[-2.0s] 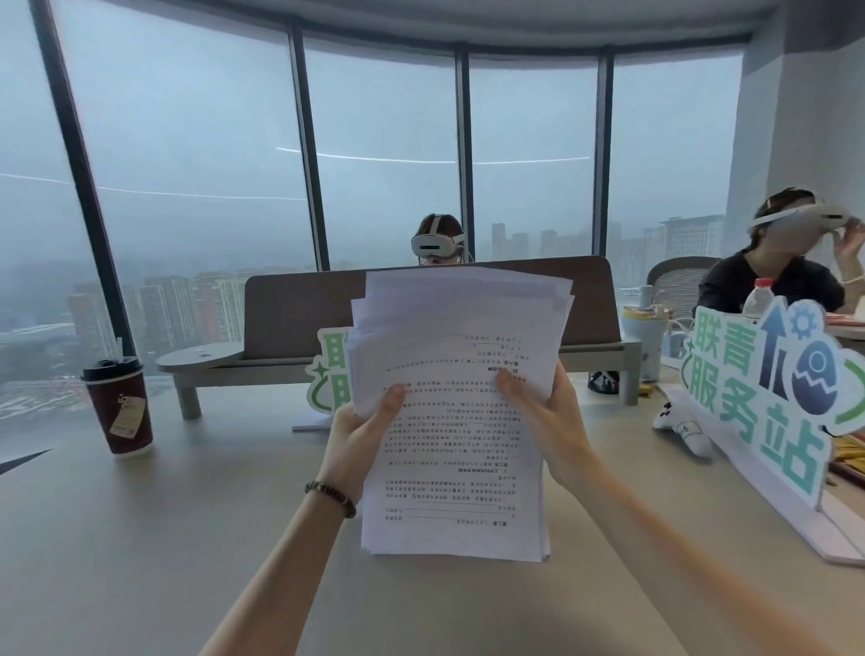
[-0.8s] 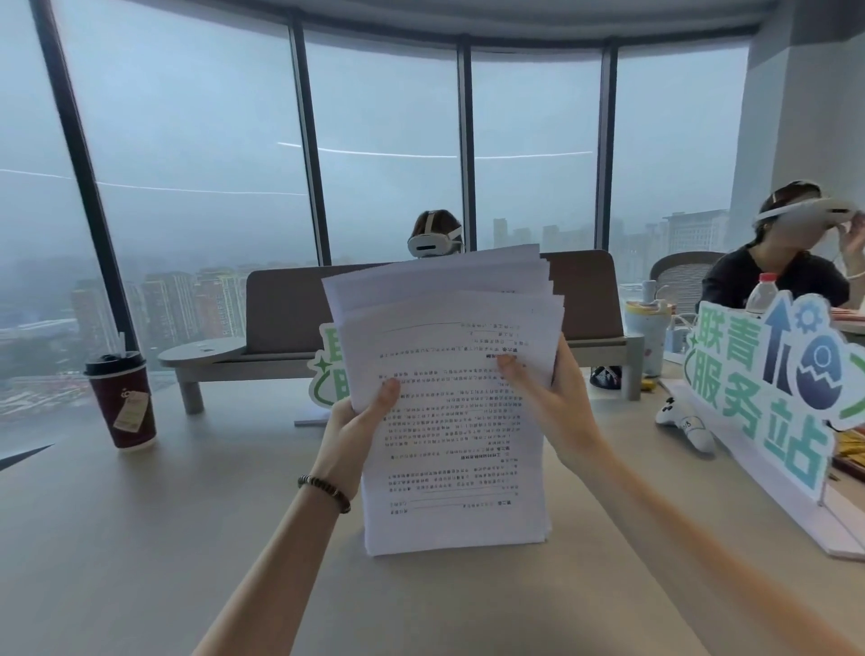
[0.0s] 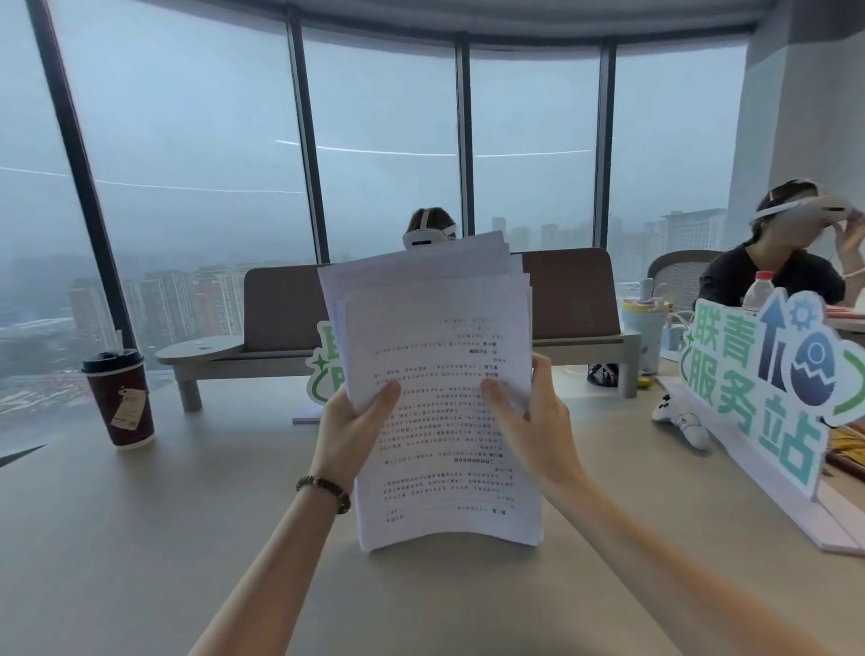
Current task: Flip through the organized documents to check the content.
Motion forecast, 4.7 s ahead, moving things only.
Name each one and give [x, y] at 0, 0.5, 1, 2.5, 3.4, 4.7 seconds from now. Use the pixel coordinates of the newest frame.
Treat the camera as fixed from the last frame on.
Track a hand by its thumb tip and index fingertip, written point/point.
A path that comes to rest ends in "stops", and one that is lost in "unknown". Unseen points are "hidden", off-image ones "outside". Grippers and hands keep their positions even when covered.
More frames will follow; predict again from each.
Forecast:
stack of printed white documents: [441, 396] [440, 402] [441, 401] [441, 422] [460, 392] [430, 437]
left hand: [398, 387]/[399, 385] [399, 399]/[400, 388] [389, 385]/[399, 377] [397, 410]/[403, 409] [420, 410]/[434, 408] [353, 430]/[357, 425]
right hand: [486, 382]/[507, 368] [494, 384]/[506, 383] [483, 381]/[504, 360] [481, 399]/[471, 406] [501, 393]/[500, 393] [504, 407]/[514, 388]

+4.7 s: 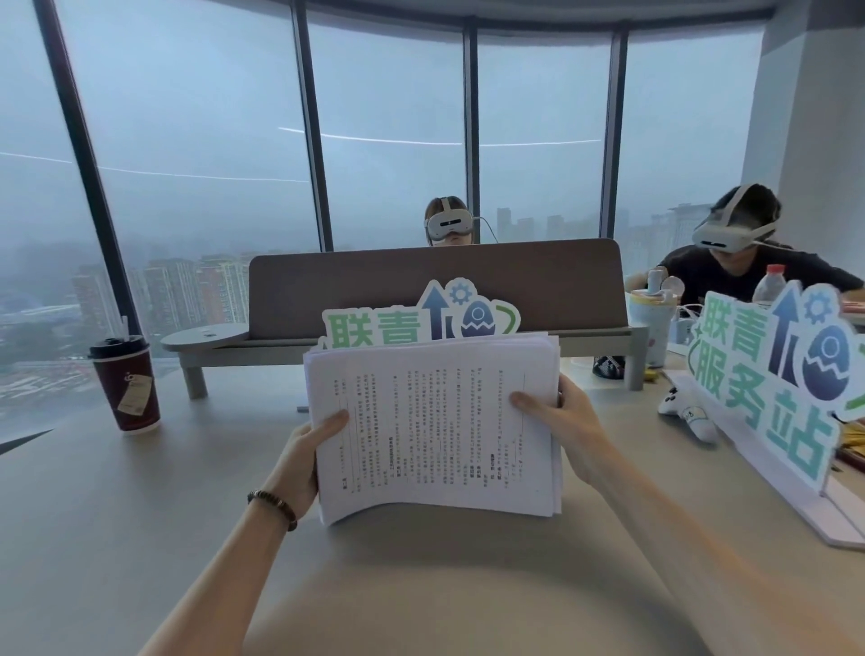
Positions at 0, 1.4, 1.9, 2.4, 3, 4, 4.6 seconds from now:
stack of printed white documents: [435, 426] [426, 426] [426, 428] [426, 429] [424, 426] [447, 378] [447, 418]
left hand: [358, 419]/[362, 413] [345, 414]/[350, 410] [351, 425]/[355, 416] [364, 426]/[355, 410] [362, 426]/[364, 419] [394, 383]/[401, 378] [405, 419]/[413, 415]
right hand: [510, 397]/[521, 378] [503, 388]/[513, 377] [498, 385]/[501, 371] [491, 388]/[492, 387] [490, 415]/[488, 410] [507, 377]/[513, 377] [496, 369]/[500, 366]

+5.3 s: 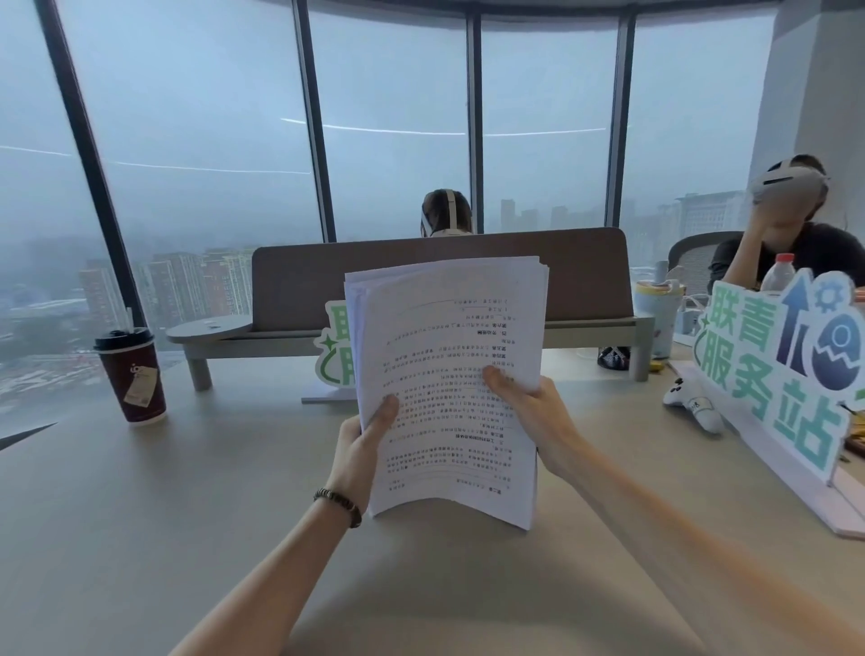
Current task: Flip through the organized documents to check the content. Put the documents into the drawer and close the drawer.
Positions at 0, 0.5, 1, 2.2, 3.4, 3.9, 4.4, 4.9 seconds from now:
stack of printed white documents: [446, 385] [439, 374] [441, 396] [448, 372] [420, 413] [418, 411] [402, 408] [367, 411]
left hand: [400, 397]/[414, 403] [400, 380]/[408, 388] [406, 409]/[409, 410] [404, 399]/[395, 391] [353, 408]/[354, 405] [350, 420]/[352, 415] [336, 404]/[339, 407] [302, 406]/[308, 412]
right hand: [485, 372]/[476, 369] [478, 356]/[471, 357] [477, 373]/[473, 379] [510, 360]/[504, 362] [498, 383]/[495, 381] [496, 398]/[495, 389] [470, 379]/[476, 369] [440, 379]/[429, 371]

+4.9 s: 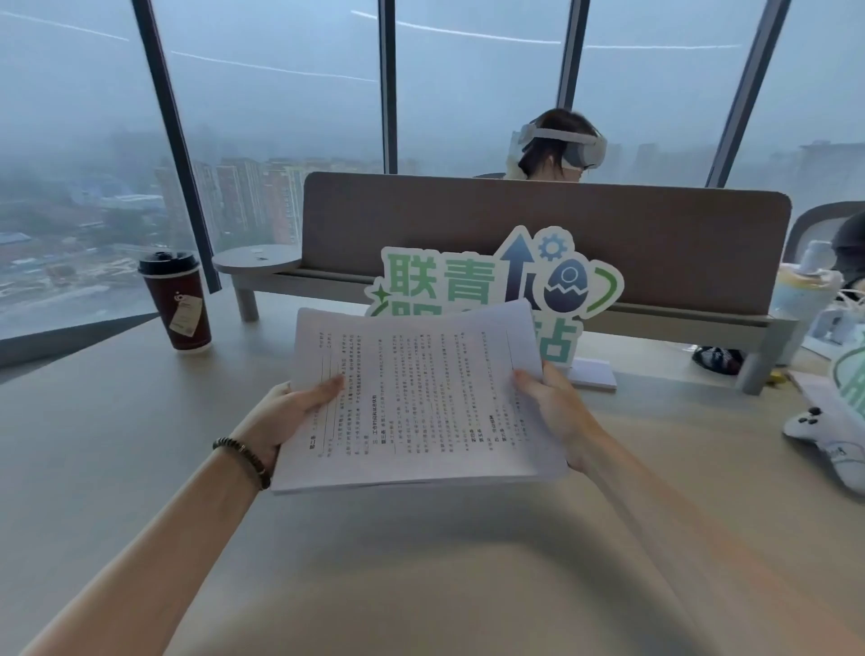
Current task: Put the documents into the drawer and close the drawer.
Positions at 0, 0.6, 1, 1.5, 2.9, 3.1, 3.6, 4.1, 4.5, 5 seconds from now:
stack of printed white documents: [419, 396] [297, 432] [60, 515] outside outside outside outside outside outside outside
left hand: [346, 383]/[352, 386] [192, 428]/[212, 428] outside outside outside outside outside outside outside outside
right hand: [511, 370]/[498, 358] [398, 383]/[386, 378] [234, 433]/[212, 421] outside outside outside outside outside outside outside

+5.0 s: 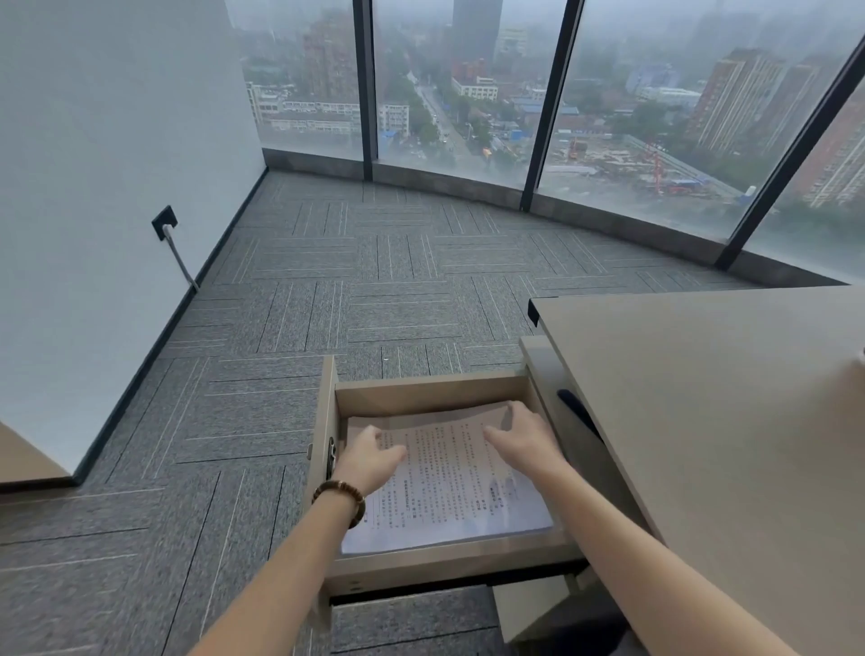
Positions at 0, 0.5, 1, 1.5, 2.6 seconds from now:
stack of printed white documents: [442, 477] [463, 481] [463, 481] [463, 481] hidden
beige wooden drawer: [445, 484] [447, 486] [471, 489] [516, 480] [551, 469]
left hand: [401, 445]/[381, 427] [313, 431]/[317, 436] [352, 445]/[363, 433] [441, 438]/[453, 444] [542, 431]/[552, 435]
right hand: [487, 426]/[510, 402] [608, 368]/[588, 354] [606, 386]/[611, 372] [611, 386]/[615, 370] [624, 384]/[612, 369]

